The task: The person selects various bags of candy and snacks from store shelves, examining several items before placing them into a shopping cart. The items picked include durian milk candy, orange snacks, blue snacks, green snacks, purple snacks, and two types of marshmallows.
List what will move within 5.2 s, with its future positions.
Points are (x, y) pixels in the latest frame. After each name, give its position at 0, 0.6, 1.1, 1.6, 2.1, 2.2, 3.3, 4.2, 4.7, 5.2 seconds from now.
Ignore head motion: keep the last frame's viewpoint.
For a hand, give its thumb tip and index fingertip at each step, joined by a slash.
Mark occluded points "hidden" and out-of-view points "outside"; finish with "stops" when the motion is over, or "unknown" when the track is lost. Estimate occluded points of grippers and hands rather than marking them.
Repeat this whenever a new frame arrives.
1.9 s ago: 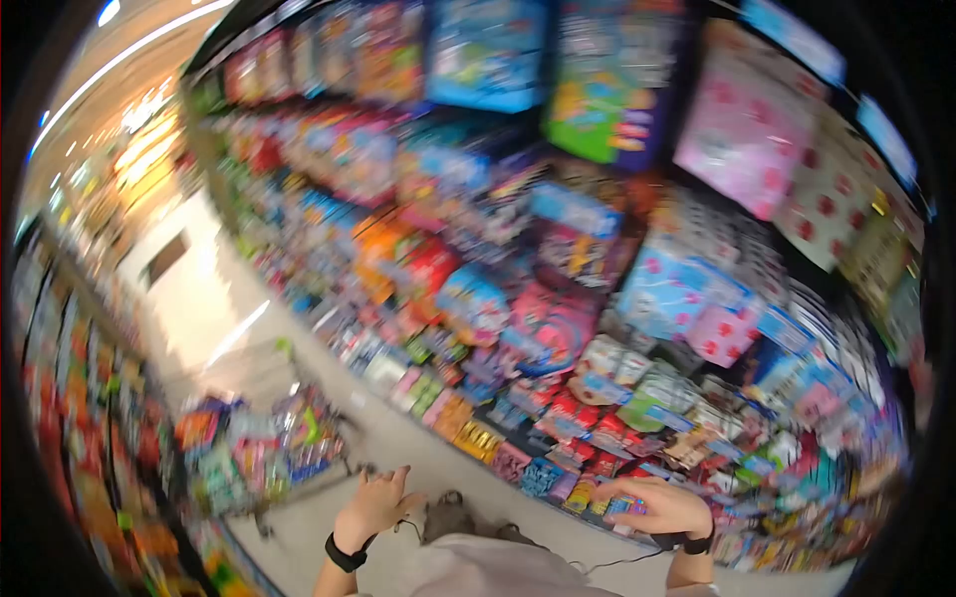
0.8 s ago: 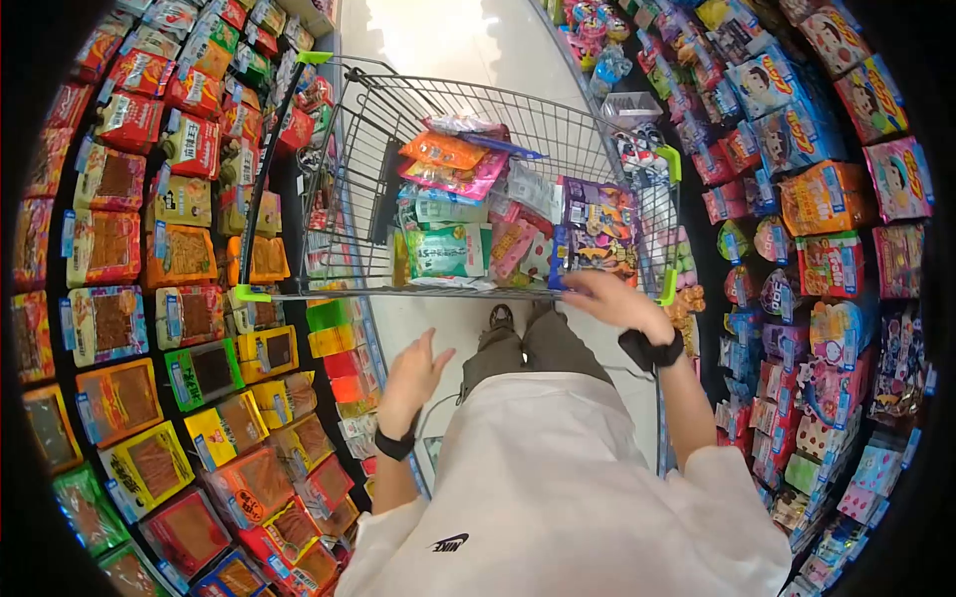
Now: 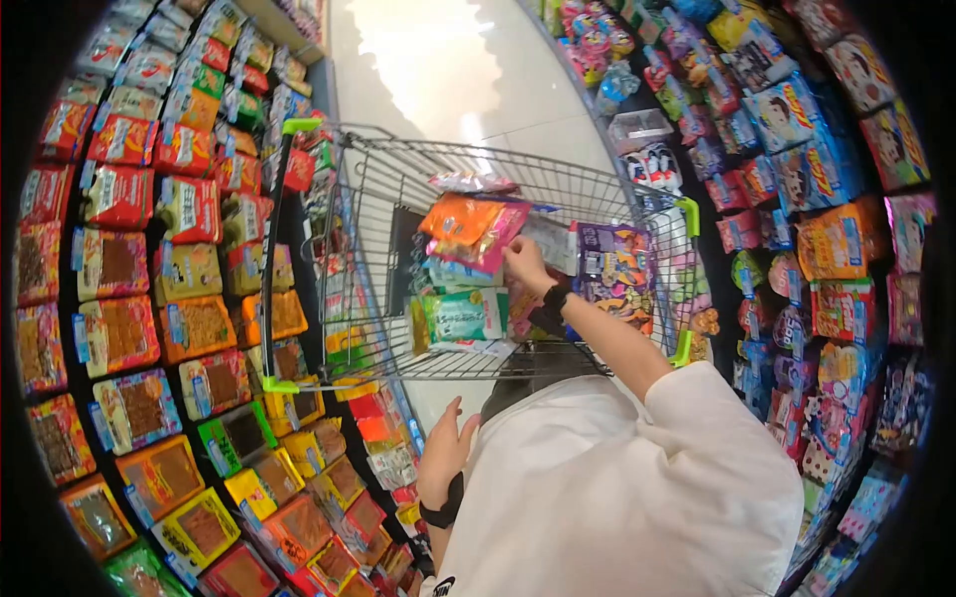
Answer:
metal shopping cart with green corners: (485, 261) (485, 261) (548, 254) (516, 234) (469, 159) (461, 141) hidden hidden hidden hidden
pink durian milk candy bag: (485, 239) (686, 491) (720, 553) (757, 516) (757, 407) (758, 377) outside hidden hidden hidden
left hand: (476, 418)/(457, 400) (568, 411)/(580, 346) (608, 413)/(627, 376) (575, 343)/(568, 338) (549, 233)/(528, 225) (542, 216)/(520, 210) (519, 47)/(525, 53) unknown
right hand: (502, 248)/(509, 250) (703, 492)/(700, 490) (718, 564)/(716, 559) (764, 523)/(763, 524) (781, 420)/(776, 424) (786, 400)/(780, 405) (820, 5)/(823, 11) unknown

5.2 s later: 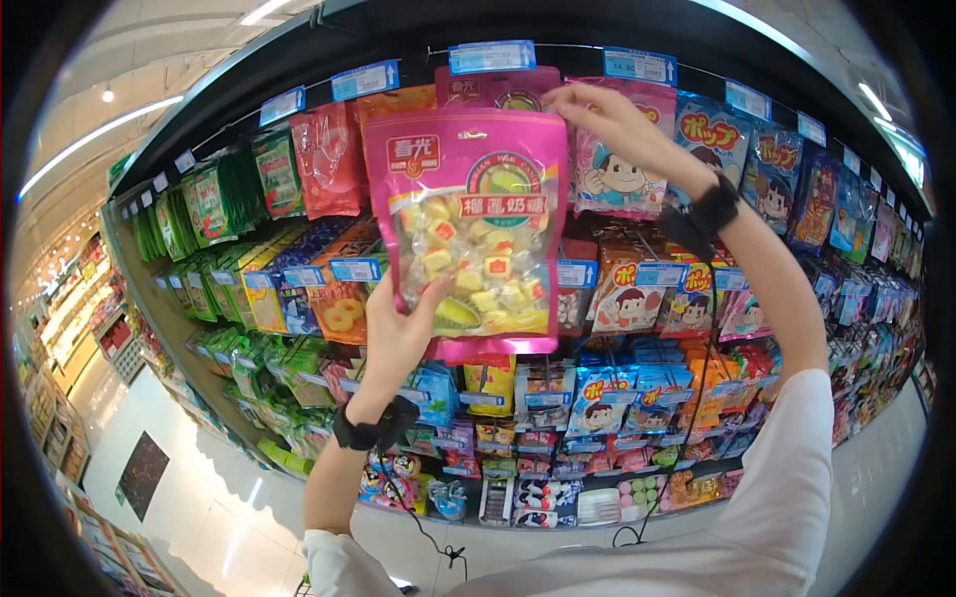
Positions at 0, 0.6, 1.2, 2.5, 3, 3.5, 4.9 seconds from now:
pink durian milk candy bag: (471, 231) (499, 158) (503, 148) (505, 159) stops
left hand: (439, 278)/(428, 258) (473, 178)/(470, 175) (474, 157)/(470, 161) (556, 513)/(529, 494) outside unknown
right hand: (564, 105)/(557, 106) (539, 29)/(531, 53) (535, 30)/(517, 48) (644, 475)/(609, 467) outside outside outside

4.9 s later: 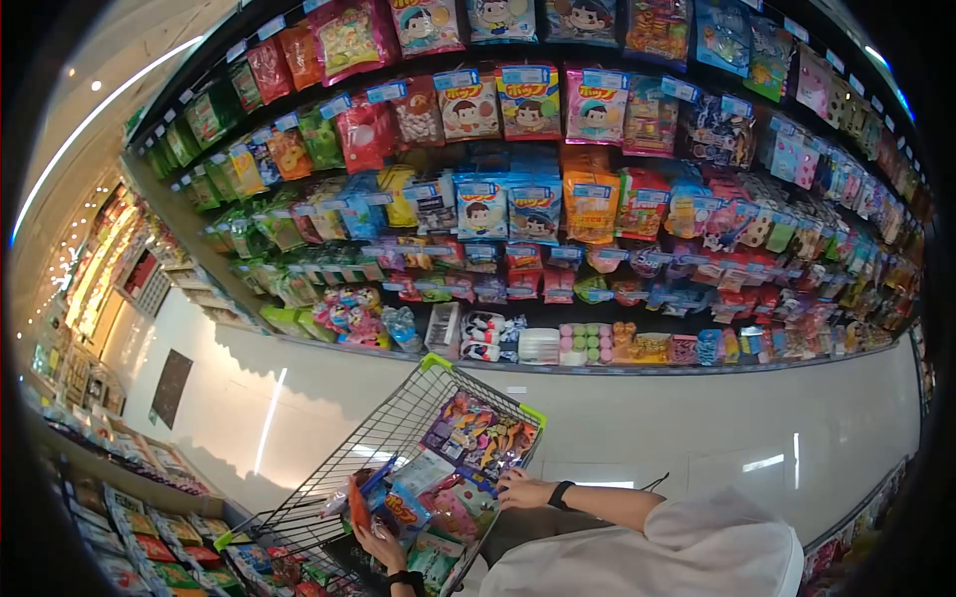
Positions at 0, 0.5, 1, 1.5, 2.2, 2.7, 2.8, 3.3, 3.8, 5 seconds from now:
metal shopping cart with green corners: (411, 485) (355, 462) (278, 487) (232, 446) (218, 310) stops
orange candy bag: (358, 503) (337, 509) (276, 471) (267, 422) (358, 194) (293, 141) (280, 144) (268, 77) (280, 64) (284, 60)
left hand: (376, 527)/(358, 522) (306, 515)/(273, 508) (227, 472)/(205, 468) (225, 411)/(207, 406) (321, 235)/(324, 225) (291, 177)/(306, 155) (279, 170)/(288, 149) (256, 92)/(255, 75) (278, 74)/(281, 58) (283, 62)/(292, 55)
right hand: (502, 509)/(502, 503) (427, 492)/(431, 486) (332, 466)/(337, 463) (290, 411)/(297, 414) (381, 216)/(390, 217) (289, 162)/(301, 158) (274, 157)/(286, 153) (282, 41)/(284, 38) (274, 36)/(271, 34) (284, 43)/(276, 35)

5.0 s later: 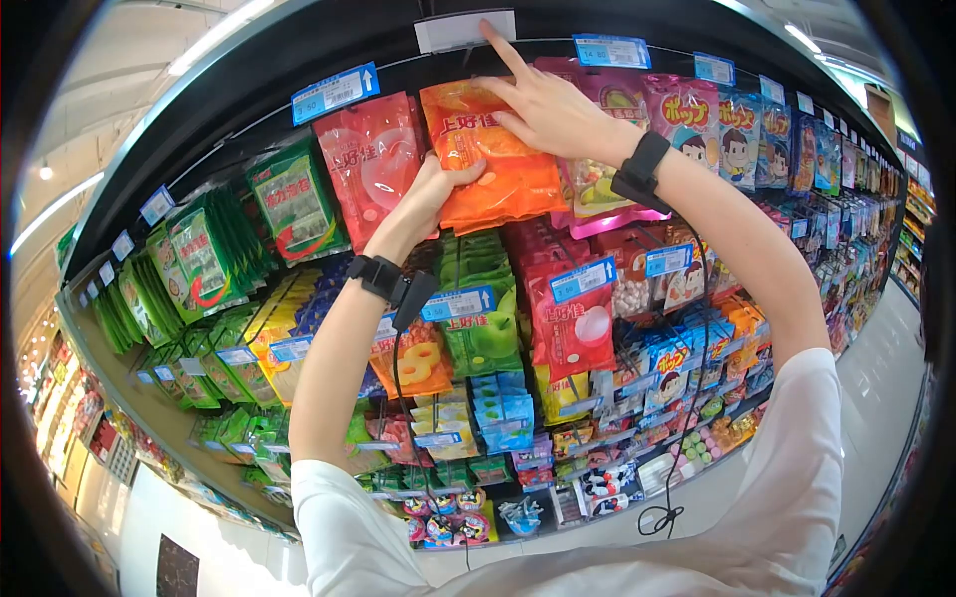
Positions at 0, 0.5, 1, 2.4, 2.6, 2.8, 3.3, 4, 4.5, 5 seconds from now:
orange candy bag: (493, 154) (487, 154) (481, 191) stops
blue cartoon lollipop bag: hidden hidden hidden hidden hidden hidden outside outside outside (708, 572)
left hand: (486, 159)/(484, 148) (477, 220)/(430, 196) (610, 557)/(582, 542) unknown
right hand: (504, 112)/(481, 82) (564, 178)/(553, 171) (684, 501)/(645, 505) outside outside outside outside outside outside/(673, 593) outside

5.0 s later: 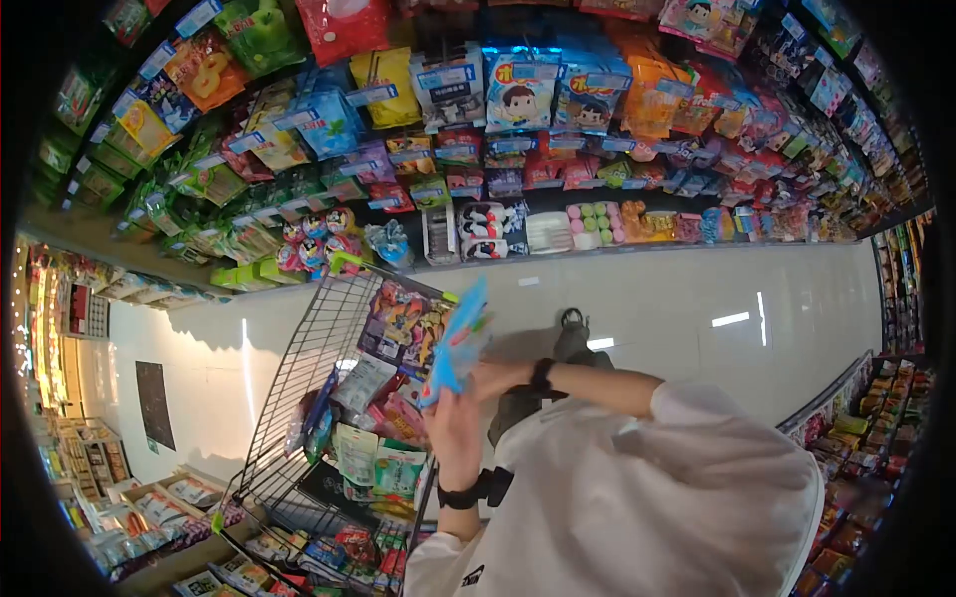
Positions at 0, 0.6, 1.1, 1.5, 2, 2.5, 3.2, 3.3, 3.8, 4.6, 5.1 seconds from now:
metal shopping cart with green corners: (356, 418) (397, 365) stops
blue cartoon lollipop bag: (456, 346) (674, 227) (612, 223) (668, 165) (644, 169) (626, 154) (610, 140) (616, 133) (609, 114) stops
left hand: (433, 392)/(438, 382) (699, 277)/(677, 250) (670, 230)/(628, 208) (660, 221)/(634, 198) (631, 216)/(616, 203) (625, 190)/(605, 175) (603, 164)/(589, 156) (609, 150)/(595, 143) (608, 131)/(592, 125) (602, 134)/(585, 124) (604, 133)/(585, 119)
right hand: (463, 400)/(455, 371) (621, 317)/(619, 274) (632, 243)/(621, 236) (679, 220)/(667, 179) (662, 203)/(650, 187) (660, 139)/(643, 138) (680, 62)/(660, 75) (681, 60)/(663, 73) (683, 57)/(660, 69) (680, 50)/(654, 64) (677, 48)/(654, 64)

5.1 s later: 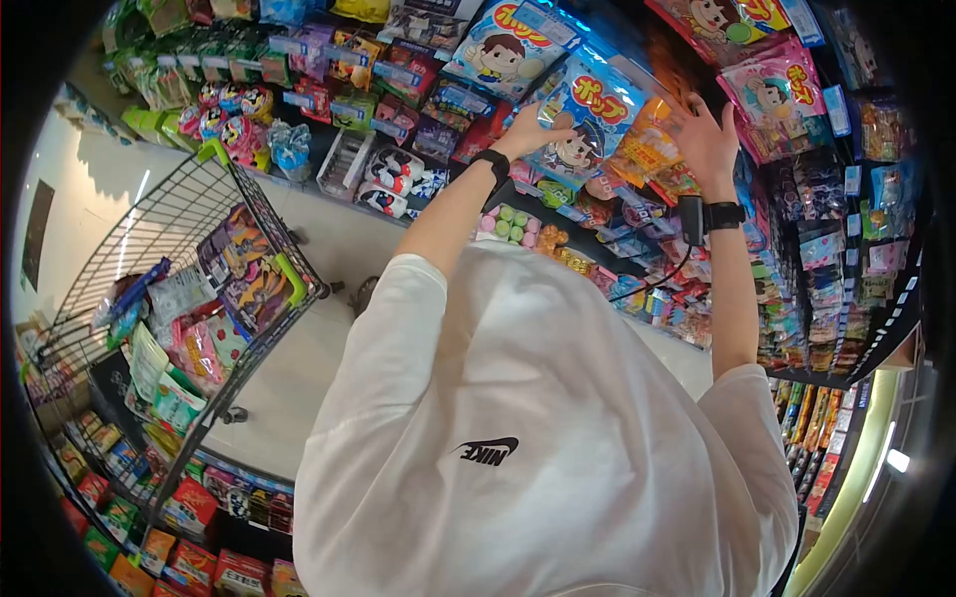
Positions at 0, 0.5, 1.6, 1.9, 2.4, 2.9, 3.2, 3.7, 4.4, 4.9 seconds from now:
blue cartoon lollipop bag: (587, 119) (594, 125) (586, 114) (586, 108) (591, 99) (577, 102) stops
left hand: (576, 137)/(564, 111) (579, 142)/(569, 118) (581, 125)/(572, 116) (575, 116)/(540, 85) (581, 114)/(599, 68) (550, 125)/(567, 92) (511, 259)/(495, 246) (183, 439)/(174, 420) (175, 400)/(170, 384) (177, 388)/(176, 377)
right hand: (730, 101)/(691, 98) (729, 100)/(686, 96) (609, 143)/(620, 138) (585, 124)/(611, 130) (594, 112)/(626, 98) (578, 141)/(610, 114) (520, 213)/(537, 175) (375, 286)/(370, 269) (184, 399)/(190, 375) (223, 424)/(228, 404)

